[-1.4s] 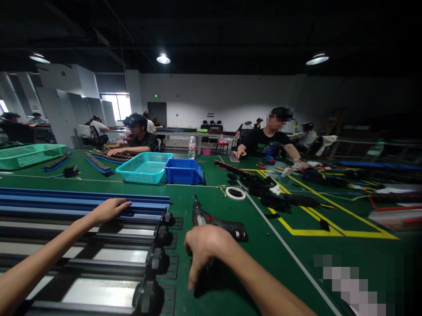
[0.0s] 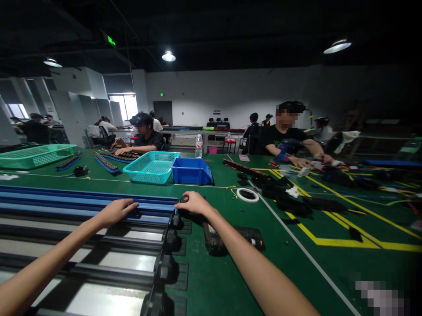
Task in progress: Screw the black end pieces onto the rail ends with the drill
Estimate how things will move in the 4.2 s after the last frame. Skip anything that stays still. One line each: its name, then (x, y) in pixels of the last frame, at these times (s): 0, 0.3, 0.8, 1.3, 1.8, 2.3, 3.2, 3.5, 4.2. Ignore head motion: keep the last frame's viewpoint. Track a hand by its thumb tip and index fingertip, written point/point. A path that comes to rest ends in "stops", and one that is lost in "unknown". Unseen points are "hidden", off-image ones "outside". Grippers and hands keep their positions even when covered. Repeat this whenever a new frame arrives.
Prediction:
right hand: (176, 206)/(182, 198) (182, 200)/(182, 204) (180, 209)/(180, 203) (180, 209)/(181, 204) (207, 183)/(206, 180) (246, 214)/(244, 212) (205, 190)/(205, 189) (204, 192)/(204, 190) (203, 191)/(204, 193)

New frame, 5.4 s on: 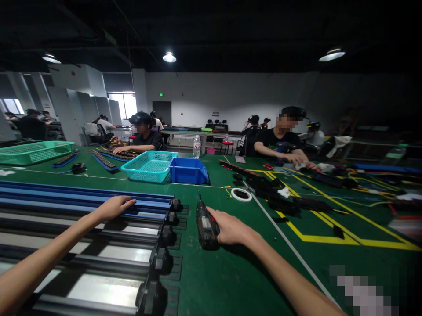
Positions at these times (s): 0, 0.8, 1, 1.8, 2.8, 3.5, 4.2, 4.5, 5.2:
black cordless drill: (214, 227) (222, 210) (222, 214) (224, 215) stops
left hand: (136, 201)/(135, 204) (153, 197)/(150, 200) (172, 198)/(167, 199) (176, 200)/(174, 197) (176, 199)/(174, 196) (176, 200)/(174, 196) (176, 199)/(174, 195) (176, 199)/(174, 196) (176, 201)/(170, 207)
right hand: (216, 239)/(206, 208) (218, 200)/(212, 201) (219, 202)/(212, 205) (221, 201)/(216, 204) (221, 203)/(215, 205) (221, 203)/(215, 206) (220, 204)/(214, 205) (219, 203)/(213, 204) (218, 204)/(210, 204)

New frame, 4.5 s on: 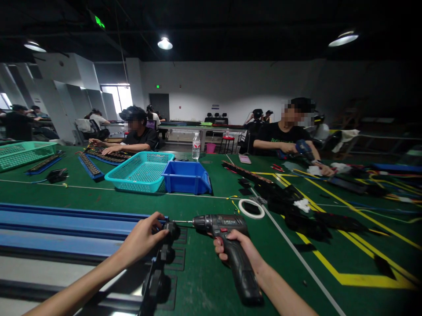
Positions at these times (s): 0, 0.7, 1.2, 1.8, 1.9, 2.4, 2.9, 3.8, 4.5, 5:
black cordless drill: (231, 241) (230, 241) (230, 241) (230, 241) (230, 241) (229, 241) (228, 241) (227, 240) (236, 247) (255, 246)
left hand: (167, 230)/(166, 222) (168, 232)/(160, 237) (167, 232)/(161, 235) (167, 233)/(161, 235) (167, 233)/(161, 235) (168, 232)/(161, 236) (168, 232)/(161, 236) (167, 232)/(161, 235) (169, 239)/(159, 239) outside/(271, 312)
right hand: (227, 236)/(218, 236) (225, 236)/(214, 233) (225, 236)/(215, 233) (224, 236)/(215, 233) (224, 236)/(215, 232) (224, 236)/(215, 232) (223, 236)/(211, 232) (222, 236)/(213, 234) (234, 239)/(221, 235) (248, 236)/(240, 238)

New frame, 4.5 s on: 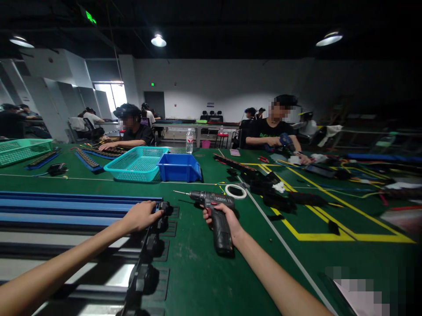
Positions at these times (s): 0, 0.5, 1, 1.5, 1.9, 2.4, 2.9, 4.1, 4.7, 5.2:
black cordless drill: (217, 213) (231, 211) (224, 215) (226, 217) (204, 229) (204, 229) (203, 231) (202, 231) (203, 232) (214, 232)
left hand: (164, 210)/(156, 213) (234, 241)/(231, 239) (281, 247)/(276, 243) (225, 196)/(221, 201) (141, 193)/(142, 195) (144, 197)/(146, 200) (147, 200)/(147, 200) stops
right hand: (215, 207)/(205, 206) (226, 204)/(220, 206) (224, 204)/(218, 203) (221, 207)/(213, 206) (202, 223)/(193, 223) (202, 221)/(192, 218) (200, 224)/(193, 228) (199, 224)/(189, 226) (199, 224)/(192, 226) (210, 225)/(206, 229)

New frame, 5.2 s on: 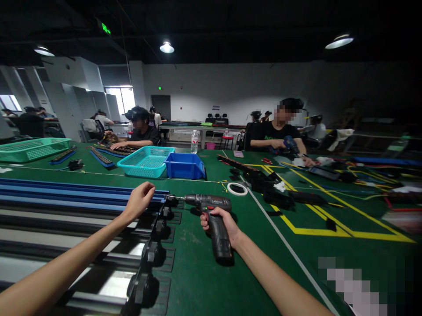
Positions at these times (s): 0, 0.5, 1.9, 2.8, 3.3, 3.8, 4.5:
left hand: (156, 190)/(156, 190) (162, 200)/(166, 197) (170, 197)/(166, 194) stops

